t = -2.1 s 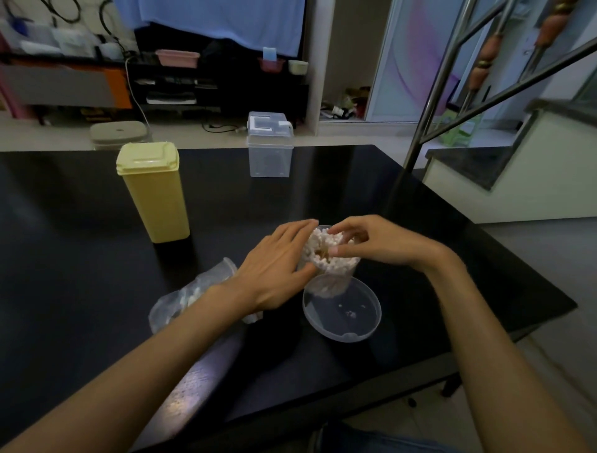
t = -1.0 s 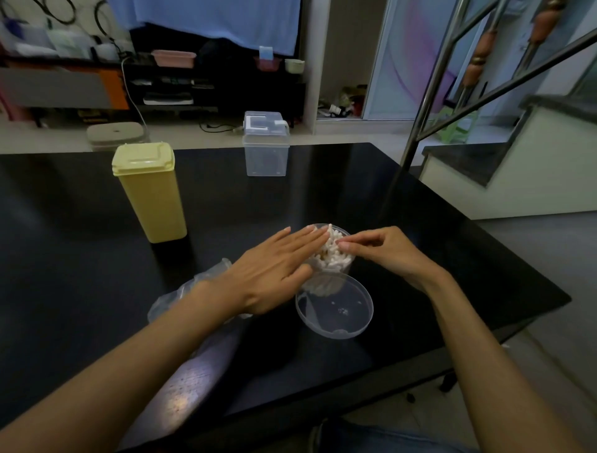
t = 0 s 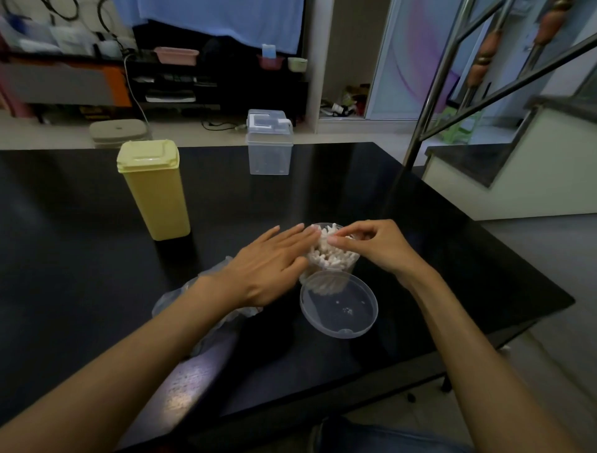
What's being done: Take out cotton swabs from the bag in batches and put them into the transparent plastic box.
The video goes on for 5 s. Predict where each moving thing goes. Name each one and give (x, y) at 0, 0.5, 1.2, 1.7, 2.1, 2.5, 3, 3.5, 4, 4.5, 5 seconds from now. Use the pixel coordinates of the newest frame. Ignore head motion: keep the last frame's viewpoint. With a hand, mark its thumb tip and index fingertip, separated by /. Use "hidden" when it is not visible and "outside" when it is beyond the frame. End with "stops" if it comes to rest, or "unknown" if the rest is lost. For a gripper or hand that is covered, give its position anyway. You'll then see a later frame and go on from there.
clear zip plastic bag: (193, 295) (193, 295) (193, 295) (178, 313) (175, 304) (183, 296) (188, 301) (195, 298) (195, 297) (198, 287) (193, 284)
small bunch of cotton swabs: hidden hidden hidden hidden hidden hidden hidden hidden (208, 284) (219, 279) (279, 234)
left hand: (306, 253)/(323, 224) (312, 250)/(325, 224) (277, 252)/(302, 222) (208, 312)/(174, 265) (181, 315)/(162, 259) (182, 294)/(176, 306) (177, 305)/(188, 302) (180, 299)/(195, 294) (183, 298)/(188, 294) (176, 292)/(181, 283) (168, 287)/(153, 264)
right hand: (326, 241)/(330, 234) (339, 228)/(338, 224) (356, 201)/(362, 207) (225, 295)/(245, 282) (260, 285)/(242, 284) (226, 292)/(237, 299) (219, 304)/(214, 268) (214, 301)/(207, 277) (209, 296)/(205, 275) (236, 278)/(231, 266) (294, 233)/(292, 224)

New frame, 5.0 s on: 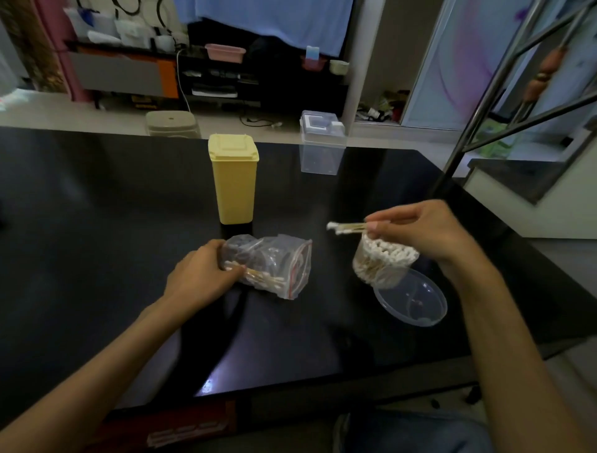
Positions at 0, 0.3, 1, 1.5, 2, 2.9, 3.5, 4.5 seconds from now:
clear zip plastic bag: (267, 265) (276, 262) (276, 262) (276, 262) (276, 262) (276, 262) (272, 286) (284, 276)
small bunch of cotton swabs: (353, 228) (423, 203) (401, 249) (384, 253) hidden hidden hidden hidden
left hand: (244, 265)/(228, 245) (303, 205)/(306, 176) (370, 235)/(364, 234) (370, 234)/(370, 243) (352, 268)/(393, 228) (230, 233)/(247, 218) (259, 290)/(268, 278) (267, 282)/(275, 272)
right hand: (368, 228)/(365, 220) (440, 208)/(439, 198) (416, 246)/(410, 243) (378, 255)/(376, 241) (401, 245)/(387, 221) (344, 244)/(327, 236) (277, 300)/(276, 281) (286, 271)/(282, 259)

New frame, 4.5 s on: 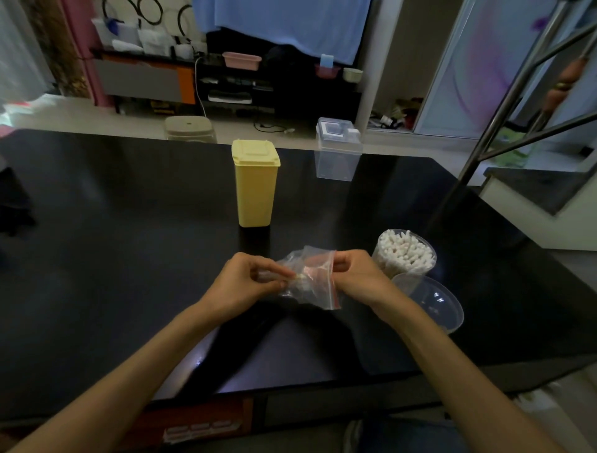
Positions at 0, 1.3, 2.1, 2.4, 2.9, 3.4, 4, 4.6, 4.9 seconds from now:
clear zip plastic bag: (306, 278) (304, 265) (299, 249) (297, 259) (284, 261) (279, 256) stops
round transparent swab box: (403, 259) (403, 259) (403, 259) (403, 259) (403, 259) (403, 259) (408, 272) stops
small bunch of cotton swabs: hidden (300, 264) (317, 249) (329, 246) (355, 236) (452, 235) (437, 254) (434, 263) (428, 263)
left hand: (288, 284)/(296, 274) (290, 273)/(295, 260) (284, 271)/(283, 256) (282, 275)/(281, 259) (269, 276)/(269, 246) (389, 233)/(396, 216) (392, 253)/(396, 233) (389, 257)/(395, 238) (390, 258)/(395, 238)
right hand: (307, 274)/(303, 263) (310, 265)/(303, 268) (325, 242)/(320, 242) (333, 240)/(331, 241) (364, 225)/(358, 227) (460, 234)/(449, 233) (443, 249)/(433, 255) (442, 253)/(437, 261) (420, 268)/(418, 254)

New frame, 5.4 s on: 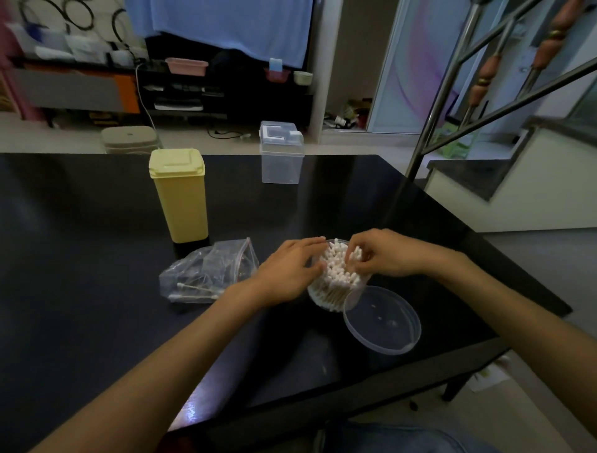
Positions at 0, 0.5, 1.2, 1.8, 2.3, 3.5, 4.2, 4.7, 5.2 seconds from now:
clear zip plastic bag: (210, 272) (210, 272) (210, 272) (210, 272) (210, 272) (210, 272) (210, 276) (226, 283) (222, 278)
pair of cotton swabs: (194, 292) (194, 292) (194, 292) (194, 292) (194, 292) (194, 292) (194, 292) (211, 289) (207, 286)
left hand: (324, 263)/(330, 240) (366, 257)/(365, 244) (362, 270)/(357, 269) (355, 273)/(354, 266) (330, 253)/(341, 243) (340, 248)/(333, 248) (182, 293)/(158, 274) (209, 295)/(214, 293) (206, 293)/(212, 288)
right hand: (349, 268)/(343, 260) (365, 257)/(359, 248) (360, 261)/(357, 257) (363, 259)/(358, 254) (355, 256)/(354, 251) (359, 259)/(358, 252) (251, 284)/(238, 286) (223, 296)/(236, 289) (229, 289)/(231, 290)

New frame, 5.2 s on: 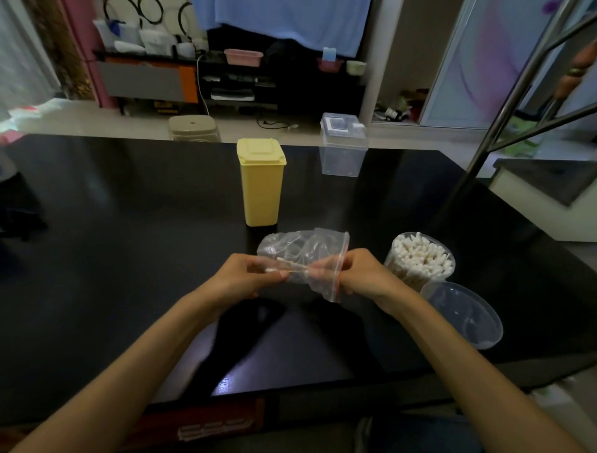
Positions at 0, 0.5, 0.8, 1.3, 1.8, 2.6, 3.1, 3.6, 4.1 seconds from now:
clear zip plastic bag: (304, 262) (285, 249) (289, 258) stops
pair of cotton swabs: (291, 267) (323, 252) (358, 249) (439, 227) (463, 214) (452, 234) (460, 240) (443, 256) hidden
left hand: (288, 273)/(292, 270) (270, 259)/(264, 253) (291, 215)/(274, 199) (419, 208)/(406, 239) (437, 201)/(449, 222) (395, 236)/(403, 239) (395, 235)/(405, 239) (395, 236)/(404, 240) (448, 248)/(418, 236)
right hand: (309, 272)/(309, 273) (332, 253)/(328, 255) (372, 251)/(366, 250) (440, 231)/(429, 223) (474, 199)/(455, 201) (451, 227)/(447, 216) (454, 234)/(448, 222) (435, 259)/(428, 250) (442, 246)/(439, 245)

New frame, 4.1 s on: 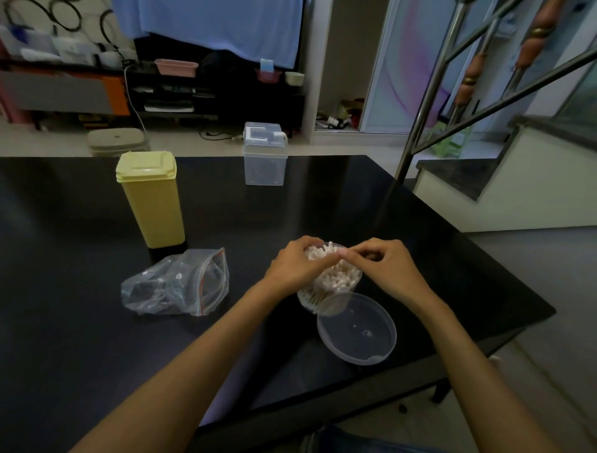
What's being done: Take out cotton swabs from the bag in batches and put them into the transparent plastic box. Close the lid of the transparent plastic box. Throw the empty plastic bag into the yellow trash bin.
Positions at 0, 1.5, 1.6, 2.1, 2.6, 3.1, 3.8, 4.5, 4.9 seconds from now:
clear zip plastic bag: (176, 283) (176, 283) (176, 283) (176, 283) (176, 283) (176, 283) (176, 283) (179, 284) (130, 271)
round transparent swab box: (329, 277) (314, 276) (316, 274) (325, 273) (304, 255) (300, 252) (298, 260) (250, 233) (250, 233)
round transparent lid: (356, 328) (332, 220) (332, 221) (328, 255) (305, 241) (300, 237) (300, 246) (250, 220) (250, 220)
left hand: (346, 254)/(325, 243) (303, 262)/(291, 251) (307, 259)/(286, 247) (292, 260)/(317, 216) (301, 265)/(297, 236) (297, 281)/(314, 222) (301, 265)/(315, 234) (210, 308)/(192, 249) (144, 275)/(146, 253)
right hand: (340, 252)/(339, 251) (346, 216)/(332, 209) (342, 219)/(328, 211) (342, 238)/(335, 234) (332, 266)/(323, 234) (334, 252)/(324, 228) (317, 250)/(313, 239) (284, 260)/(291, 238) (215, 272)/(211, 280)

